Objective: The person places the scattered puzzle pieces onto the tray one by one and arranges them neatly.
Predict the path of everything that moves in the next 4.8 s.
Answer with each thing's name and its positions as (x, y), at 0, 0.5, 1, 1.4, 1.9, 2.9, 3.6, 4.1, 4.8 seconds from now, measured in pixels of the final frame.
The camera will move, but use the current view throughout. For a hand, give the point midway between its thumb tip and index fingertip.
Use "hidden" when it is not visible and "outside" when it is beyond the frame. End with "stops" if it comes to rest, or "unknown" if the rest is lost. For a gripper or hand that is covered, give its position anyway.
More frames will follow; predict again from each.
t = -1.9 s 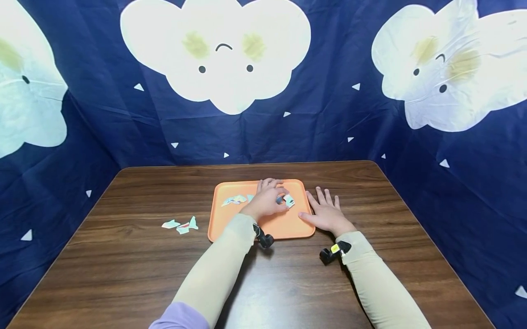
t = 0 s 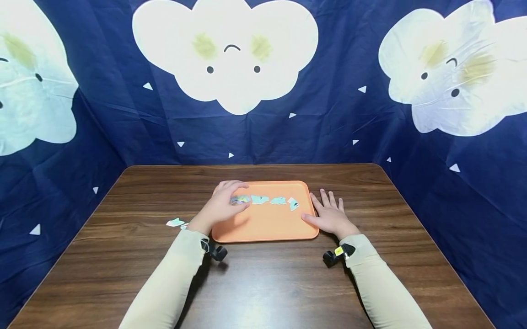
light blue oblong puzzle piece: (175, 222) (175, 222) (175, 222) (175, 222) (175, 222) (189, 216) (209, 213) (225, 213) (240, 213)
left hand: (241, 196) (210, 203) (183, 212) (171, 220) (168, 222) (182, 215) (204, 215) (221, 215) (235, 215)

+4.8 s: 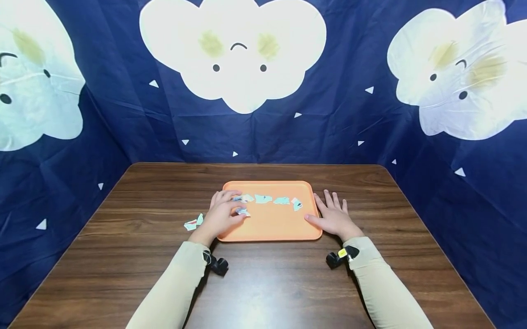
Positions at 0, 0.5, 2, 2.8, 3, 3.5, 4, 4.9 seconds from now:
light blue puzzle piece with red stripe: (190, 225) (190, 225) hidden (190, 224) (191, 224) (197, 218) (217, 213) (242, 209)
left hand: (238, 214) (242, 212) (202, 209) (184, 227) (184, 227) (191, 221) (211, 216) (235, 211)

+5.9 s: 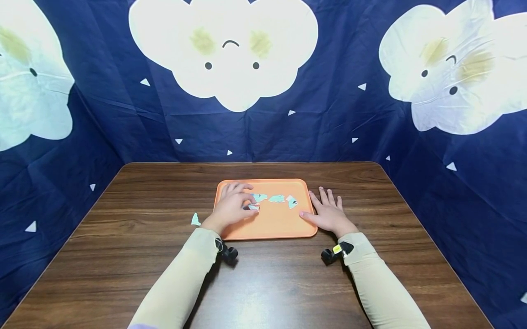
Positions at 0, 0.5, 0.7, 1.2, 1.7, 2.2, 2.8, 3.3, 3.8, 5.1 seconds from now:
light blue triangular puzzle piece: (195, 220) (195, 220) (195, 220) (195, 220) (195, 220) (195, 220) (195, 221) (196, 220) (203, 212) (253, 204)
left hand: (249, 211) (250, 212) (250, 212) (241, 208) (208, 211) (194, 218) (184, 221) (185, 220) (191, 213) (243, 206)

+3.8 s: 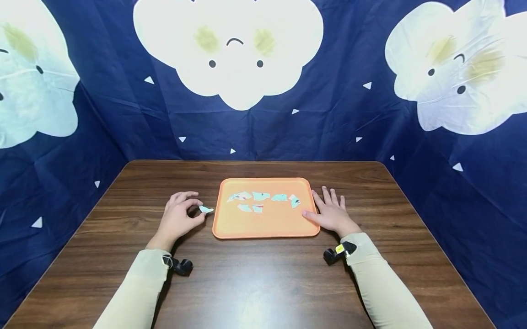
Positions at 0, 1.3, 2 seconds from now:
light blue triangular puzzle piece: (206, 210) (256, 203) (273, 205)
left hand: (194, 212) (246, 205) (263, 206)

